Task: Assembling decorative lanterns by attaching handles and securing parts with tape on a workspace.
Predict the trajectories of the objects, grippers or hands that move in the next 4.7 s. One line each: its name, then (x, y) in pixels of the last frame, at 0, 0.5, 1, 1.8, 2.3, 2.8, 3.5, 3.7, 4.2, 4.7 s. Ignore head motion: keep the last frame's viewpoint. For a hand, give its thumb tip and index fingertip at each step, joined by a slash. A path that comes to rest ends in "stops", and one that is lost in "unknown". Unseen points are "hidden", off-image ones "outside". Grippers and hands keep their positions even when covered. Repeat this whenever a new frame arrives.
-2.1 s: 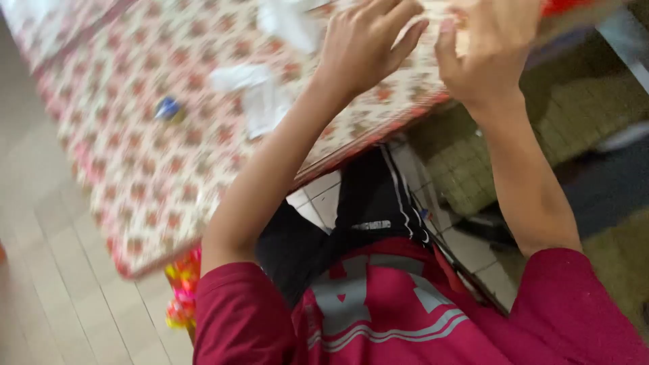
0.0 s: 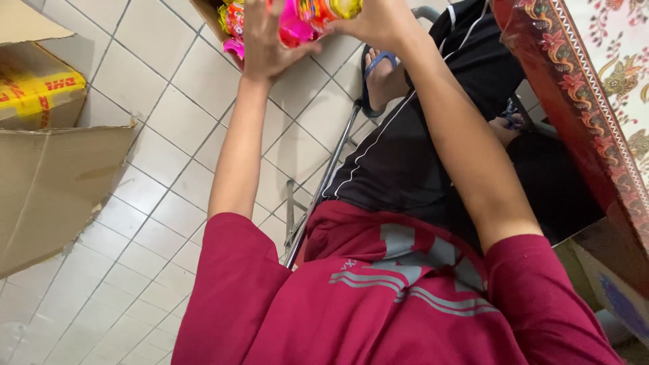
red lantern with pink roof and tassels: (316, 14) hidden hidden outside outside outside stops
orange tube handle: hidden hidden (275, 1) outside outside outside outside outside outside outside

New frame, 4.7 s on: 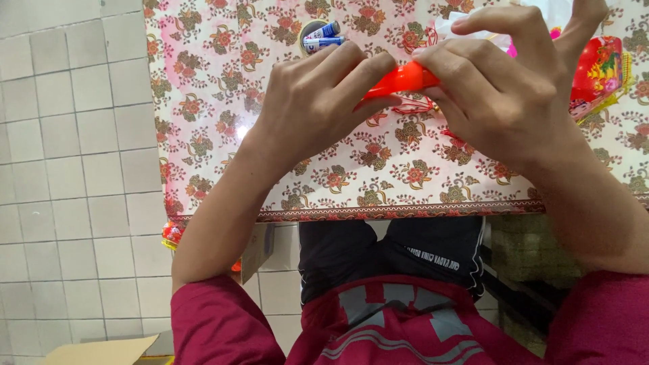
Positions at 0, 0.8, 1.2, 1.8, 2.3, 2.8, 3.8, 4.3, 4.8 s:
orange tube handle: (377, 86) (374, 87) (360, 53) (316, 37) (337, 62) (373, 91) (378, 118) (339, 74) (349, 76)
orange handle cap: (422, 75) (420, 79) (417, 73) (394, 84) (395, 132) stops
blue and white battery: (324, 44) (324, 44) (328, 44) (331, 44) (377, 70) (448, 82) hidden hidden hidden
left hand: (403, 93)/(383, 66) (399, 123)/(373, 67) (352, 55)/(350, 59) (326, 56)/(308, 37) (367, 72)/(360, 62) (402, 128)/(396, 76) (405, 151)/(386, 123) (362, 96)/(341, 32) (352, 51)/(368, 44)
right hand: (421, 53)/(424, 55) (417, 50)/(434, 77) (412, 49)/(432, 69) (388, 88)/(401, 72) (376, 106)/(396, 54) (453, 105)/(476, 93) (391, 142)/(397, 125) (402, 94)/(402, 63) (381, 107)/(384, 53)

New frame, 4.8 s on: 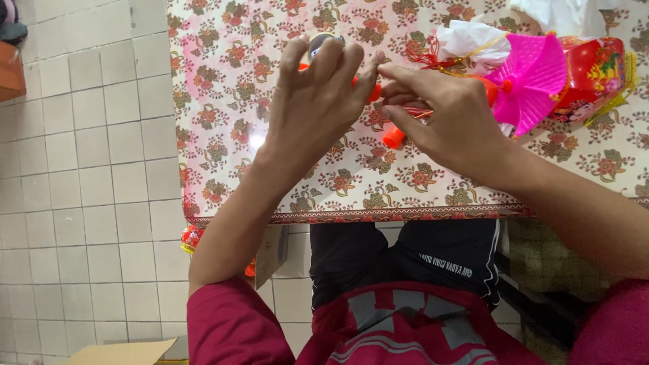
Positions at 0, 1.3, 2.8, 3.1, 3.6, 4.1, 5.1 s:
orange tube handle: (350, 85) (355, 73) (316, 51) (334, 85) (353, 89) (367, 104) (361, 85)
orange handle cap: (394, 137) (394, 137) (394, 137) (394, 137) (394, 137) (394, 137) (411, 82)
blue and white battery: hidden hidden (336, 43) (385, 73) (392, 91) (395, 100) (392, 82)
left hand: (353, 62)/(367, 55) (382, 79)/(374, 34) (333, 55)/(325, 41) (383, 79)/(377, 65) (378, 82)/(384, 63) (395, 104)/(394, 81) (378, 95)/(375, 78)
right hand: (381, 114)/(381, 63) (414, 78)/(420, 39) (391, 96)/(385, 83) (382, 105)/(412, 43) (390, 108)/(401, 87) (390, 118)/(409, 98) (395, 98)/(407, 68)

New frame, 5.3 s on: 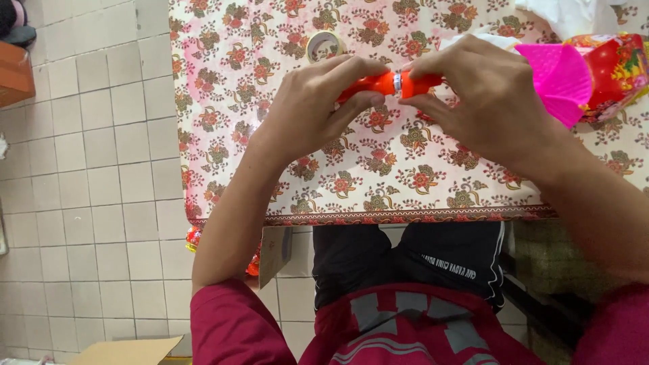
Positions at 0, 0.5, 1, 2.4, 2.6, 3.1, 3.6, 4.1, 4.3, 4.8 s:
orange tube handle: (365, 86) (363, 104) (391, 97) (387, 87) (389, 93) (391, 89) (386, 94) stops
orange handle cap: (416, 83) (401, 102) (418, 93) (428, 78) (426, 83) (429, 79) (424, 87) (420, 91) stops
left hand: (380, 96)/(382, 78) (388, 107)/(390, 103) (397, 92)/(396, 81) (404, 93)/(388, 69) (413, 98)/(405, 69) (416, 92)/(412, 60) (421, 96)/(407, 73) (416, 100)/(409, 68) (417, 92)/(405, 70) (416, 102)/(408, 74)
right hand: (400, 98)/(412, 71) (400, 112)/(400, 100) (404, 103)/(419, 87) (426, 70)/(426, 77) (428, 66)/(435, 88) (426, 66)/(432, 52) (419, 74)/(438, 79) (428, 87)/(443, 95) (425, 84)/(432, 78) (425, 85)/(435, 88)

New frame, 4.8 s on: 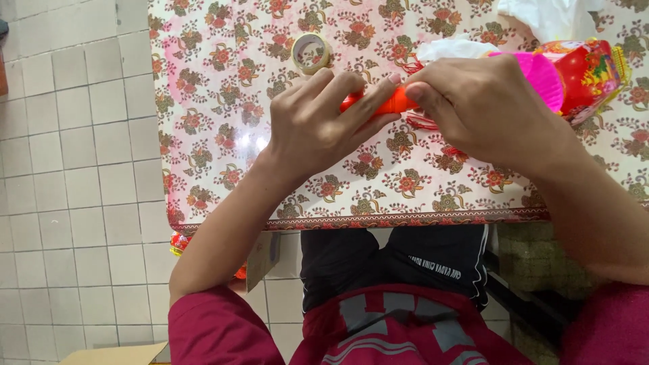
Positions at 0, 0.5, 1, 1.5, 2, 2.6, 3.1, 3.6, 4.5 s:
red lantern with pink roof and tassels: (566, 79) (566, 79) (566, 79) (566, 79) (566, 79) (566, 79) (566, 79) (566, 79) (525, 86)
orange tube handle: (370, 102) (367, 96) (362, 79) (379, 94) (354, 88) (352, 72) (354, 70) (367, 90) (358, 51)
orange handle cap: (406, 98) (409, 90) (398, 67) (424, 89) (421, 86) (430, 81) (434, 75) (431, 88) (393, 26)
left hand: (401, 107)/(393, 79) (400, 108)/(392, 70) (379, 82)/(377, 50) (381, 102)/(385, 66) (348, 84)/(351, 69) (329, 70)/(328, 35) (331, 65)/(329, 36) (360, 83)/(348, 88) (348, 69)/(357, 44)
right hand: (410, 91)/(421, 94) (407, 95)/(414, 78) (461, 49)/(448, 37) (414, 107)/(428, 77) (413, 81)/(436, 95) (415, 94)/(460, 92) (420, 90)/(460, 81) (430, 102)/(453, 77) (535, 137)/(500, 18)

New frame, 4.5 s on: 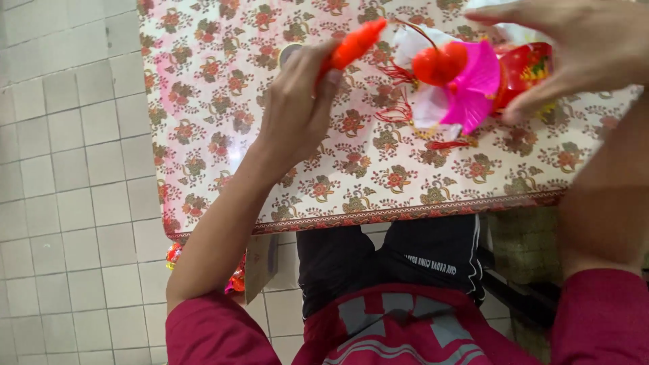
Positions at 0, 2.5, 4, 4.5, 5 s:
red lantern with pink roof and tassels: (499, 79) (436, 41) (437, 40) (451, 38) (465, 36)
orange tube handle: (343, 55) (319, 41) (318, 51) (306, 61) (347, 74)
orange handle cap: (373, 29) (331, 10) (334, 17) (343, 43) (384, 68)
left hand: (334, 71)/(341, 48) (320, 53)/(328, 59) (326, 52)/(312, 51) (325, 67)/(309, 46) (347, 78)/(351, 65)
right hand: (514, 126)/(471, 20) (463, 9)/outside (449, 19)/outside unknown

